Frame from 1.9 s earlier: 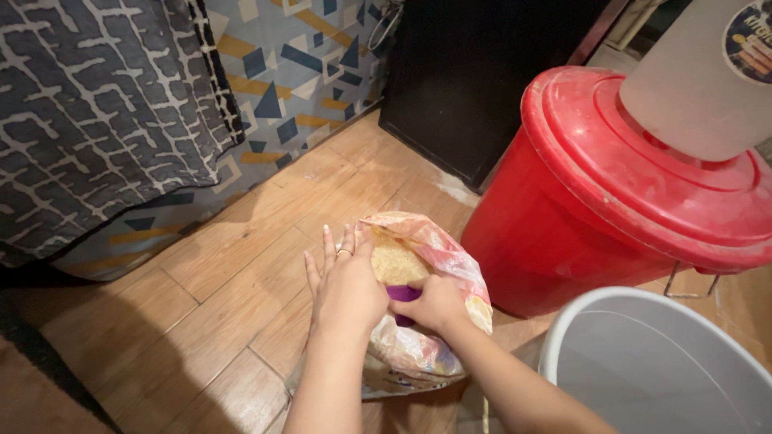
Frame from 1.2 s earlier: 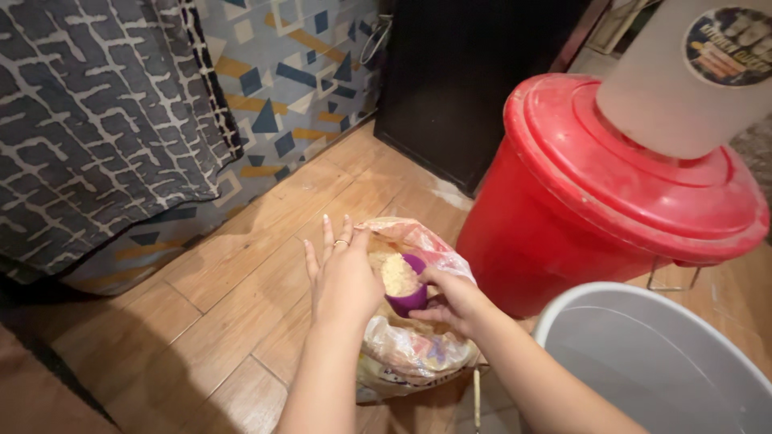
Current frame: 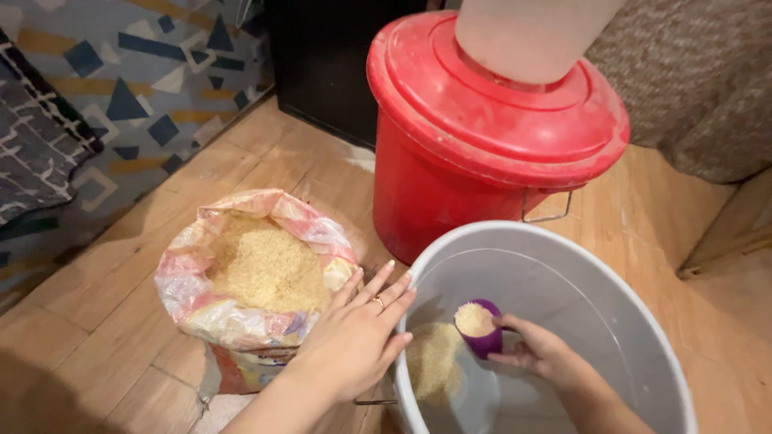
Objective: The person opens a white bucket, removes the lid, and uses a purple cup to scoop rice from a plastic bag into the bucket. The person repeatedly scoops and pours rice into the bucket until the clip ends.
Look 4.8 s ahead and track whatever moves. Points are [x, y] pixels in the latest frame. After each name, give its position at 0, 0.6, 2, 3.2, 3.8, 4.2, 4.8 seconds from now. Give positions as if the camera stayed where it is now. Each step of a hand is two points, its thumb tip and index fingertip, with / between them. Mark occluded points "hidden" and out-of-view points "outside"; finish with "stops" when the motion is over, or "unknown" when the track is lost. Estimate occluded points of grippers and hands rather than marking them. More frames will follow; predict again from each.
purple plastic cup: [480, 329] [477, 360] [483, 311] [255, 256] [257, 278] [262, 268] [299, 229]
left hand: [406, 337]/[409, 292] [402, 345]/[409, 294] [376, 327]/[381, 275] [175, 262]/[171, 218] [176, 263]/[178, 222] [183, 254]/[173, 215] [215, 221]/[200, 181]
right hand: [498, 321]/[496, 324] [471, 355]/[490, 353] [498, 291]/[491, 304] [243, 289]/[258, 238] [237, 289]/[266, 269] [271, 253]/[270, 262] [323, 215]/[308, 214]

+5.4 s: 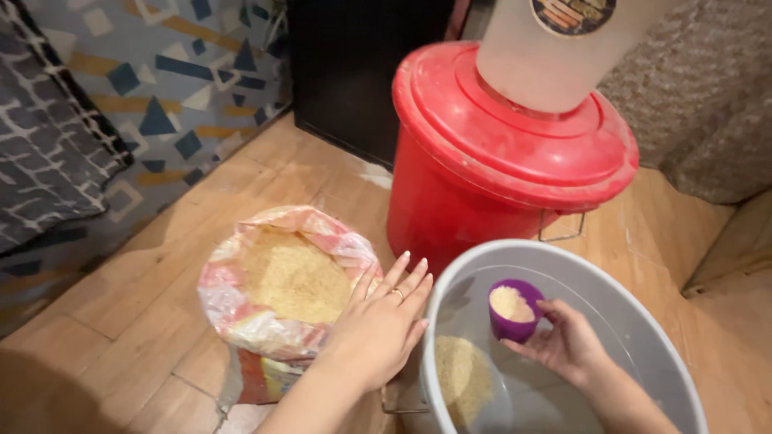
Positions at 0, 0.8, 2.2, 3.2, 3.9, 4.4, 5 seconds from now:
purple plastic cup: [515, 311] [476, 382] [494, 279] [293, 281] [300, 302] [310, 308] [301, 285]
left hand: [425, 323]/[427, 276] [435, 373]/[443, 307] [391, 307]/[376, 237] [253, 283]/[224, 233] [238, 288]/[221, 233] [236, 283]/[222, 233] [230, 260]/[211, 214]
right hand: [544, 303]/[529, 300] [465, 388]/[483, 362] [495, 271]/[518, 264] [303, 305]/[280, 284] [286, 313]/[320, 298] [298, 300]/[300, 303] [317, 276]/[317, 274]

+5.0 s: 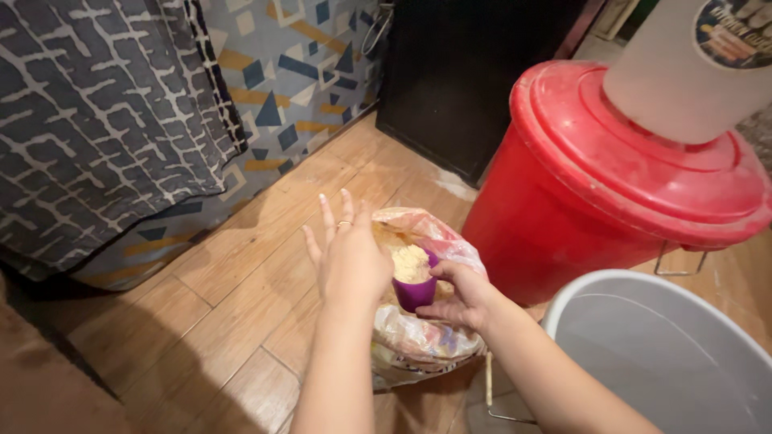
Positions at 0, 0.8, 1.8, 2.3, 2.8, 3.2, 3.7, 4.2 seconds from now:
purple plastic cup: [414, 278] [640, 301] [590, 391] [602, 380] [619, 376] [623, 360] [566, 268] [405, 275]
left hand: [376, 247]/[361, 202] [555, 313]/[549, 262] [569, 379]/[567, 331] [569, 379]/[567, 331] [567, 355]/[560, 308] [555, 323]/[539, 272] [449, 274]/[429, 214] [362, 273]/[358, 226]
right hand: [434, 272]/[426, 270] [688, 308]/[655, 296] [590, 379]/[613, 386] [586, 384]/[610, 365] [599, 377]/[629, 361] [655, 350]/[634, 355] [606, 269]/[588, 263] [393, 275]/[418, 254]

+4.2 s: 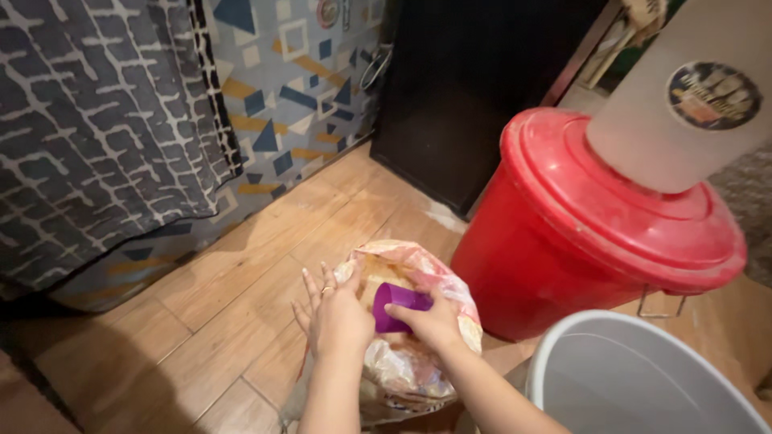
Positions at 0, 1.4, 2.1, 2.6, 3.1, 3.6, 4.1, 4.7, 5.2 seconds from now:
purple plastic cup: [399, 309] [387, 311] [519, 303] [609, 382] outside outside outside [603, 382] [538, 308]
left hand: [359, 305]/[357, 258] [355, 288]/[357, 257] [416, 295]/[427, 256] [552, 378]/[560, 339] [561, 418]/[566, 376] [561, 420]/[564, 376] [560, 420]/[563, 376] [560, 385]/[560, 335] [455, 314]/[439, 265]
right hand: [389, 309]/[413, 288] [407, 298]/[402, 301] [557, 300]/[524, 298] [647, 385]/[628, 382] outside outside outside/[587, 422] [626, 371]/[609, 366] [570, 300]/[545, 295]

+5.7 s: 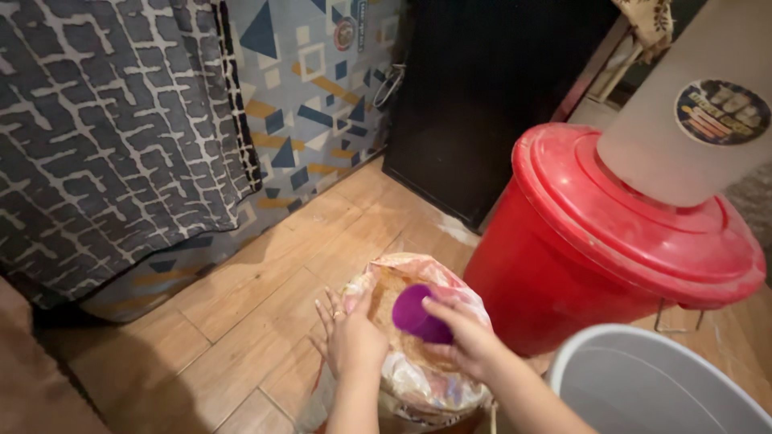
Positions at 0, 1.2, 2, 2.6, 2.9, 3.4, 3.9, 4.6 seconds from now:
purple plastic cup: [421, 313] [420, 338] stops
plastic sack of rice: [413, 344] [412, 319] [411, 321] [412, 323] [412, 323] [414, 335] [407, 347] [410, 347]
left hand: [372, 323]/[366, 281] [375, 291]/[353, 273] [346, 281]/[352, 297] [370, 272]/[371, 296] [346, 284]/[356, 291] [354, 276]/[323, 284] [377, 344]/[367, 361] [378, 366]/[374, 383]
right hand: [429, 301]/[428, 296] [435, 274]/[443, 252] [431, 278]/[429, 285] [415, 274]/[413, 287] [420, 258]/[415, 270] [457, 295]/[479, 312] [473, 366]/[482, 377] [478, 350]/[473, 349]

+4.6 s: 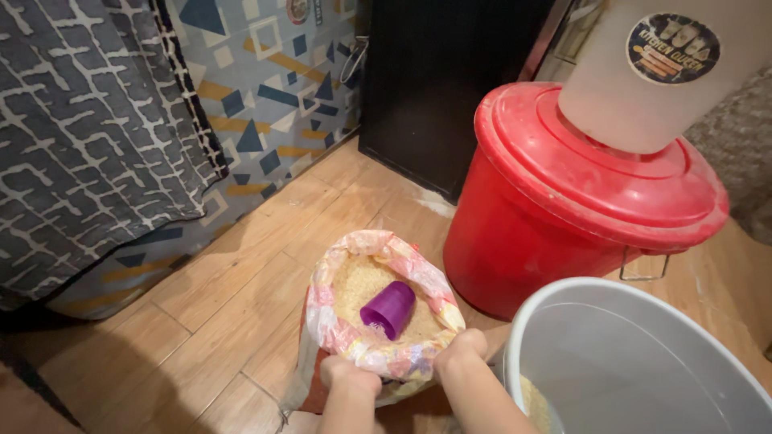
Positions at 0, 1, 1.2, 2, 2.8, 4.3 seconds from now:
purple plastic cup: [388, 309] [380, 312] [379, 310] [373, 278] [367, 290] [579, 388]
left hand: [347, 340]/[346, 358] [320, 296]/[310, 266] [321, 293]/[314, 259] [326, 288]/[319, 249] [327, 283]/[323, 240] [547, 334]/[548, 293]
right hand: [449, 316]/[445, 316] [390, 320]/[392, 293] [382, 333]/[390, 287] [367, 305]/[376, 255] [382, 283]/[378, 283] [589, 375]/[582, 383]

